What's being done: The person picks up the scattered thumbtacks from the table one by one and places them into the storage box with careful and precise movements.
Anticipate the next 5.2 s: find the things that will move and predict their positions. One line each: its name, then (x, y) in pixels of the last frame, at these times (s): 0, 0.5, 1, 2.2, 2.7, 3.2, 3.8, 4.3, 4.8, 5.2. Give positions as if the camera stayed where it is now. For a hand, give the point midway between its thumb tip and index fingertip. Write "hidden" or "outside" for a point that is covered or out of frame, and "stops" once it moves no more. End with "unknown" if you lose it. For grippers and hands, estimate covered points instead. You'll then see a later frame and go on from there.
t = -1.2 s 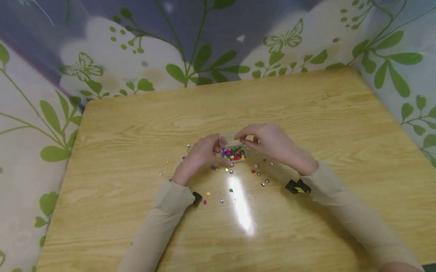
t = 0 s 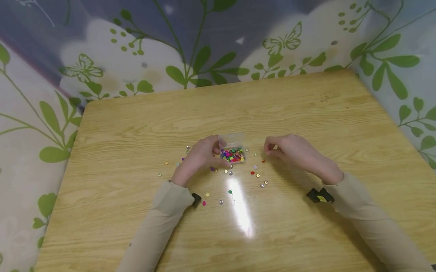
brass thumbtack: (264, 154) (256, 153) (236, 145) hidden hidden hidden hidden hidden hidden hidden
red thumbtack: (264, 161) (264, 161) (264, 161) (263, 161) (259, 158) (258, 153) (245, 145) hidden hidden hidden
right hand: (265, 153) (254, 152) (237, 146) (260, 162) (260, 159) (260, 153) (245, 146) (240, 145) (255, 151) (255, 152)

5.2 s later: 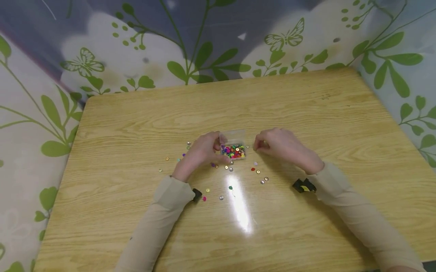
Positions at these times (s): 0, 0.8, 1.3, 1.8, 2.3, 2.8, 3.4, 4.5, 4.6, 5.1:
light green thumbtack: (255, 150) (250, 143) (235, 146) hidden hidden hidden hidden hidden hidden hidden
silver thumbtack: (247, 147) (247, 147) (247, 147) (247, 147) (247, 147) (251, 142) (255, 141) (237, 141) hidden hidden
right hand: (256, 149) (251, 143) (236, 148) (243, 141) (247, 144) (250, 141) (254, 142) (237, 143) (243, 144) (252, 162)

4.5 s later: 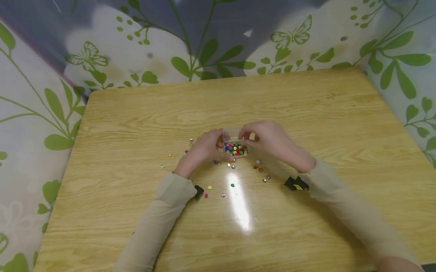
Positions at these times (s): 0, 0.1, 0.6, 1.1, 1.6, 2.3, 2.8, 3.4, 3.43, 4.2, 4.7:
white thumbtack: (258, 162) (258, 162) (258, 162) (258, 156) (249, 143) (244, 145) (244, 145) (244, 145) (244, 145) hidden hidden
silver thumbtack: (265, 181) (265, 181) (265, 181) (265, 181) (265, 181) (265, 181) (265, 181) (260, 177) (259, 175) (245, 143) hidden
right hand: (240, 141) (246, 143) (255, 161) (258, 155) (250, 143) (258, 149) (262, 182) (259, 175) (259, 174) (245, 146) (250, 145)

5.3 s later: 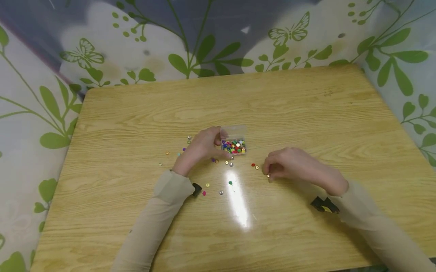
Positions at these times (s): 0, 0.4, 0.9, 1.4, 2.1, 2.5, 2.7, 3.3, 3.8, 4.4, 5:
silver thumbtack: (268, 176) (266, 174) (260, 161) (249, 146) (237, 133) hidden hidden hidden hidden hidden hidden
gold thumbtack: (257, 167) (257, 167) (257, 167) (257, 167) (257, 167) (257, 167) (257, 167) (254, 161) (252, 153) (238, 137) hidden
right hand: (265, 175) (264, 174) (261, 160) (249, 147) (237, 133) (251, 145) (254, 158) (253, 159) (251, 152) (237, 138) (248, 158)

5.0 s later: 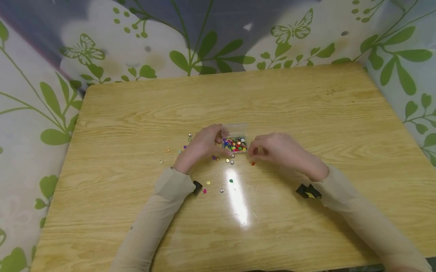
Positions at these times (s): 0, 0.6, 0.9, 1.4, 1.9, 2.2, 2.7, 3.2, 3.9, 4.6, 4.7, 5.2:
red thumbtack: (253, 163) (250, 158) (249, 153) (235, 140) hidden hidden hidden hidden hidden hidden hidden hidden
silver thumbtack: (189, 135) (189, 135) (189, 135) (189, 135) (189, 135) (189, 135) (189, 135) (189, 135) (189, 136) (199, 133) (204, 135) (229, 140)
left hand: (230, 145) (230, 145) (230, 145) (230, 144) (230, 145) (230, 145) (230, 146) (221, 137) (191, 135) (199, 134) (205, 137) (228, 142)
right hand: (249, 157) (250, 158) (250, 153) (235, 141) (243, 128) (245, 129) (238, 142) stops

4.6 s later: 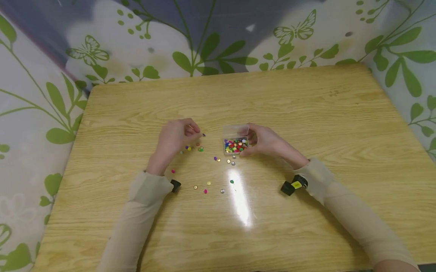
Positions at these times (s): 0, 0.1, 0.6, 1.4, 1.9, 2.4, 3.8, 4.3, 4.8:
silver thumbtack: (200, 134) (206, 136) (230, 141) hidden hidden hidden hidden hidden hidden
left hand: (201, 135) (206, 137) (230, 142) (205, 126) (207, 138) (207, 134) (200, 123) (193, 138) (194, 132)

